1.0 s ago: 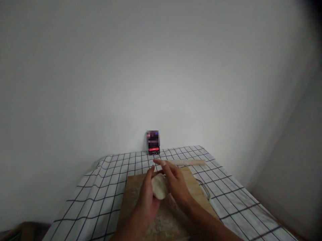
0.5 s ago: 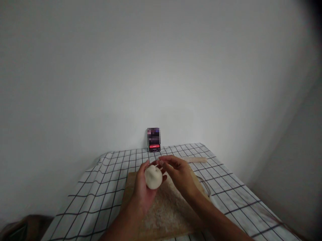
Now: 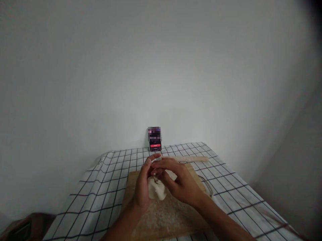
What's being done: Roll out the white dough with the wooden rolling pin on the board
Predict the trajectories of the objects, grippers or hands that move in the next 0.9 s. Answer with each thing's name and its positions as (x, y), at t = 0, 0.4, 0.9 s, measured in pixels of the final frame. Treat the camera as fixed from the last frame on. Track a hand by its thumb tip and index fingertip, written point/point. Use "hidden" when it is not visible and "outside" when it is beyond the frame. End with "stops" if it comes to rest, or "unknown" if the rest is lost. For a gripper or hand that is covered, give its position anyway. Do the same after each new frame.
white dough ball: (157, 188) (156, 188) (152, 179)
left hand: (152, 159)/(159, 155) (149, 158)/(156, 153) (147, 155)/(150, 153)
right hand: (159, 172)/(150, 168) (160, 176)/(151, 175) (171, 159)/(166, 158)

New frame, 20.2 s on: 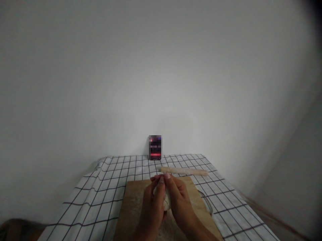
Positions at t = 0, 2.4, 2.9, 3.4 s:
white dough ball: (163, 197) (163, 182) (165, 183) (158, 178)
right hand: (166, 174)/(155, 180) (164, 176)/(158, 168) (162, 178)/(163, 166) (159, 177)/(157, 179)

